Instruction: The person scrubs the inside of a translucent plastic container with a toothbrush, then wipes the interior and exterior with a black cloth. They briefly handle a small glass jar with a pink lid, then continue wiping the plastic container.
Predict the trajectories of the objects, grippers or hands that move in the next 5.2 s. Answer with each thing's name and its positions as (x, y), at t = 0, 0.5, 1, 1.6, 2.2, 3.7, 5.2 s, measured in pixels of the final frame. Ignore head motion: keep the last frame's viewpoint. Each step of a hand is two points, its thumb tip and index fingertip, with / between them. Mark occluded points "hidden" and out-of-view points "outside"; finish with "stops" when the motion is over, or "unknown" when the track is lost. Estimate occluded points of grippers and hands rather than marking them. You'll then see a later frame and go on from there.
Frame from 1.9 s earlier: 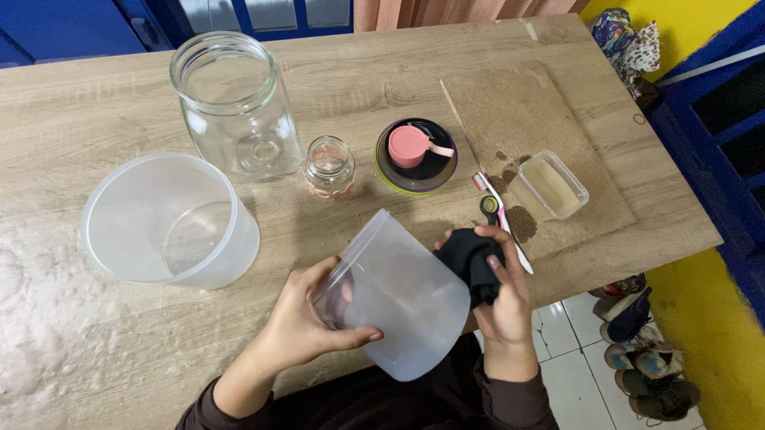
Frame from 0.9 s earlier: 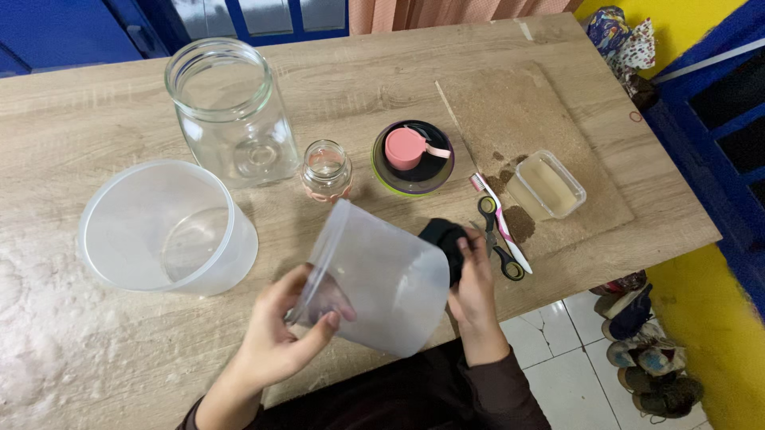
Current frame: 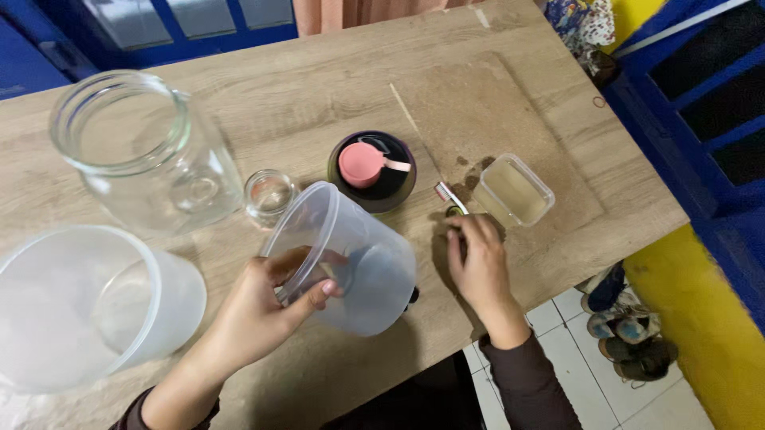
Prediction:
small translucent plastic container: (343, 259) (373, 244) (372, 244) (333, 269) (324, 260) (331, 260) (333, 262)
pink and white toothbrush: (463, 211) (468, 224) (478, 228) (433, 274) (433, 270) (421, 299) (436, 288)
left hand: (334, 285)/(339, 265) (359, 273)/(373, 252) (350, 265)/(361, 243) (336, 245)/(312, 248) (334, 238)/(300, 245) (336, 241)/(303, 246) (338, 248)/(308, 252)
right hand: (451, 230)/(450, 220) (472, 240)/(481, 234) (482, 250)/(486, 229) (425, 271)/(433, 270) (385, 288)/(410, 281) (385, 318)/(402, 302) (394, 299)/(417, 295)

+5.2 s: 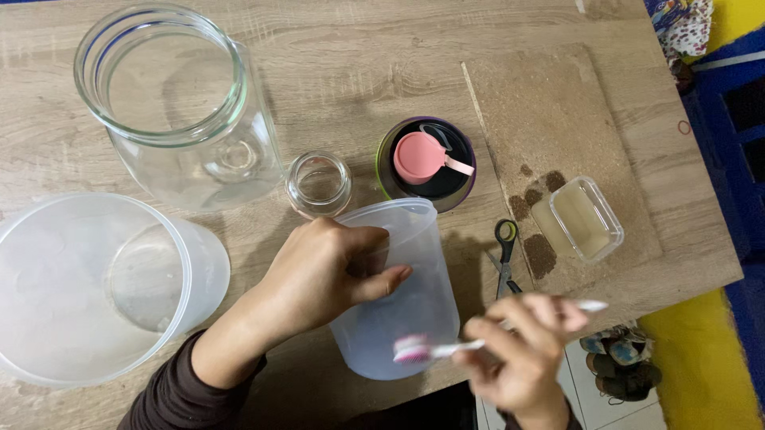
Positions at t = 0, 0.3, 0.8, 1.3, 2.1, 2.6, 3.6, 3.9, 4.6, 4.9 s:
pink and white toothbrush: (498, 334) (470, 341) (510, 306) (477, 332) (484, 330) (512, 309) (500, 337) (483, 346) (496, 343) (482, 349)
left hand: (402, 275)/(364, 270) (405, 282)/(365, 277) (405, 273)/(369, 273) (410, 267)/(382, 276) (415, 276)/(382, 283) (404, 283)/(372, 285) (406, 288)/(374, 283) stops
right hand: (455, 344)/(472, 334) (435, 351)/(452, 331) (463, 313)/(479, 308) (441, 340)/(458, 317) (453, 338)/(464, 324) (476, 318)/(481, 310) (445, 353)/(463, 326) (430, 365)/(448, 338) (444, 359)/(461, 332) (436, 366)/(453, 335)

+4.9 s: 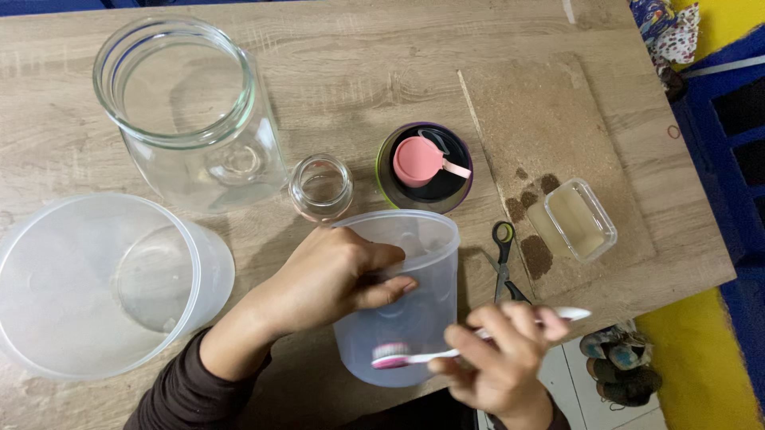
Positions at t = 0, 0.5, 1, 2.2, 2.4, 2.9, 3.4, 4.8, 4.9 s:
small translucent plastic container: (396, 297) (394, 299) (391, 293) (393, 290) (397, 287) (388, 294) (380, 303) stops
pink and white toothbrush: (482, 343) (501, 315) (497, 341) (524, 316) (500, 311) (470, 327) (463, 351) (461, 356) (459, 357)
left hand: (409, 288)/(378, 284) (405, 286)/(375, 275) (400, 268)/(374, 260) (403, 253)/(369, 259) (407, 244)/(381, 216) (387, 351)/(345, 257) (380, 363)/(306, 266) stops
right hand: (438, 360)/(454, 331) (489, 321)/(489, 313) (429, 360)/(468, 340) (465, 320)/(501, 319) (477, 345)/(476, 305) (413, 364)/(456, 324) (395, 392)/(449, 345) (392, 395)/(449, 352) (390, 396)/(448, 352)

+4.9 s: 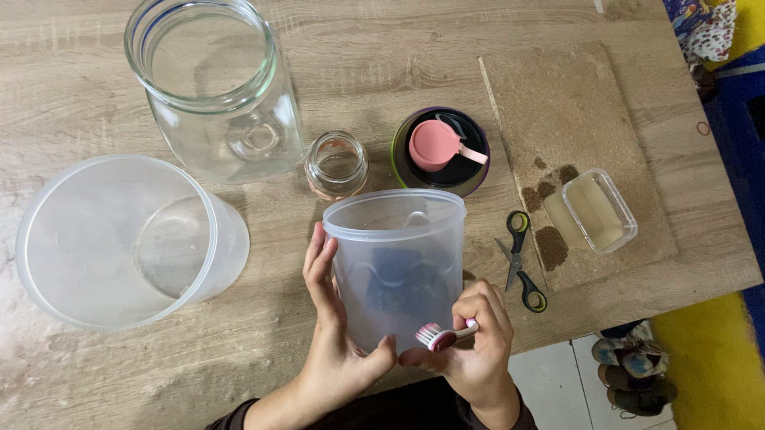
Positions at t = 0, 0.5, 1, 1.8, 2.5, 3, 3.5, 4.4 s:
pink and white toothbrush: (469, 328) (472, 325) (468, 326) (464, 329) (459, 333) stops

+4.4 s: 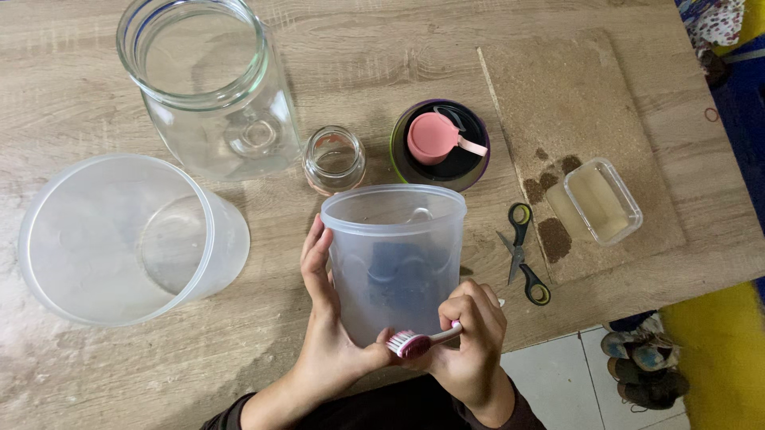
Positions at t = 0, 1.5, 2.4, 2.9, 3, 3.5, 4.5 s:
pink and white toothbrush: (452, 332) (482, 311) (499, 310) (491, 309) (481, 316) (501, 299) (490, 316)
left hand: (399, 333)/(320, 227) (414, 212)/(400, 205) (404, 207)/(392, 207) (401, 205)/(389, 203) (404, 208)/(390, 207) (411, 238)/(386, 214) (410, 236)/(391, 220)
right hand: (386, 357)/(446, 322) (434, 323)/(468, 311) (451, 319)/(477, 313) (456, 316)/(477, 315) (453, 324)/(472, 316) (472, 308)/(485, 310) (468, 328)/(479, 319)

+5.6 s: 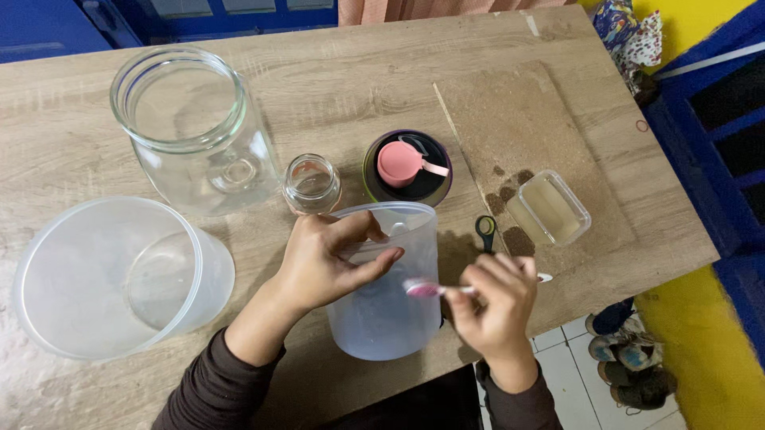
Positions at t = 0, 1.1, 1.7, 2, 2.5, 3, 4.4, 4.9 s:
pink and white toothbrush: (478, 289) (466, 325) (469, 319) (474, 316) (485, 300) (461, 321) (487, 292) (466, 312)
left hand: (393, 255)/(374, 238) (394, 229)/(369, 228) (393, 229)/(368, 226) (396, 233)/(372, 231) (401, 238)/(373, 240) (401, 239)/(372, 240) (407, 244)/(378, 243) (406, 245)/(379, 246)
right hand: (450, 295)/(469, 299) (426, 336)/(452, 321) (425, 325)/(452, 312) (426, 322)/(456, 315) (421, 321)/(457, 312) (420, 323)/(451, 308) (429, 300)/(464, 298) (417, 322)/(455, 313)

